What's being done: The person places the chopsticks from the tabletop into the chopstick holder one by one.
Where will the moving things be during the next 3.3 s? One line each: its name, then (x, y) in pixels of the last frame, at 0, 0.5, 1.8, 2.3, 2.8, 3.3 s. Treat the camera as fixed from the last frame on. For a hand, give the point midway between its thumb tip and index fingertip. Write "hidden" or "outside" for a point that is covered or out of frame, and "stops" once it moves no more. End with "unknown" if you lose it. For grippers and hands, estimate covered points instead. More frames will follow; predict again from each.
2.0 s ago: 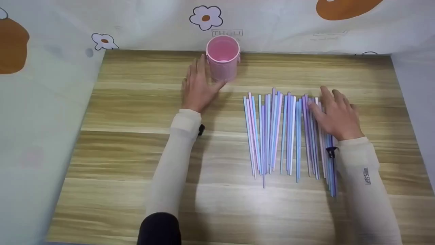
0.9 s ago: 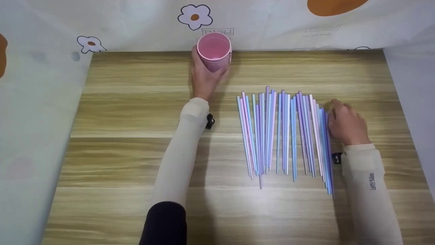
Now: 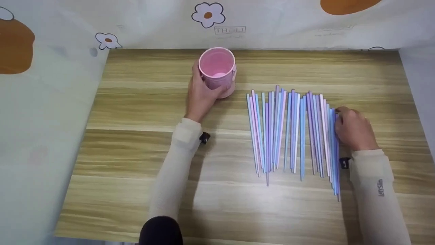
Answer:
pink chopstick holder cup: (218, 71) (220, 94) (220, 98) (222, 100) stops
purple chopstick: (338, 157) (338, 158) (347, 146) (326, 93) (289, 58) (249, 73)
left hand: (213, 73) (214, 97) (213, 102) (216, 103) stops
right hand: (335, 116) (335, 117) (351, 104) (367, 54) (339, 29) (274, 47)

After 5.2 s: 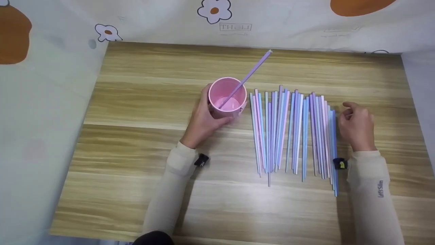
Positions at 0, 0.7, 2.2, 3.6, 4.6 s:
blue chopstick: (335, 151) (337, 153) (338, 103) (260, 74) (247, 81)
right hand: (341, 110) (332, 116) (369, 65) (286, 50) (269, 60)

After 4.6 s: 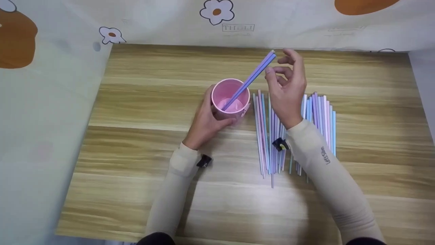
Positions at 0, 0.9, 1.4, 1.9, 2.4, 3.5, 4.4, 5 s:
light blue chopstick: (334, 135) (334, 135) (334, 135) (335, 154) (334, 156) (337, 74) (283, 65) (259, 76)
right hand: (272, 61) (338, 103) (335, 116) (333, 120) (332, 122) (384, 44) (323, 42) (282, 58)

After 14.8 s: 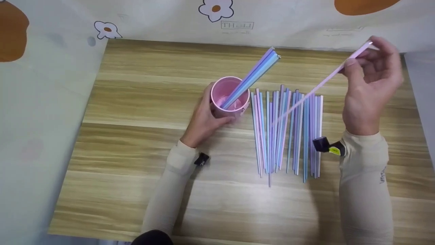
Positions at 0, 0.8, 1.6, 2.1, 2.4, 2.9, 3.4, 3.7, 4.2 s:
pink chopstick: (321, 84) (277, 73) (254, 83) stops
right hand: (354, 53) (307, 50) (269, 66) (305, 71) (323, 87) (323, 102) (321, 102) (319, 104) (328, 96)

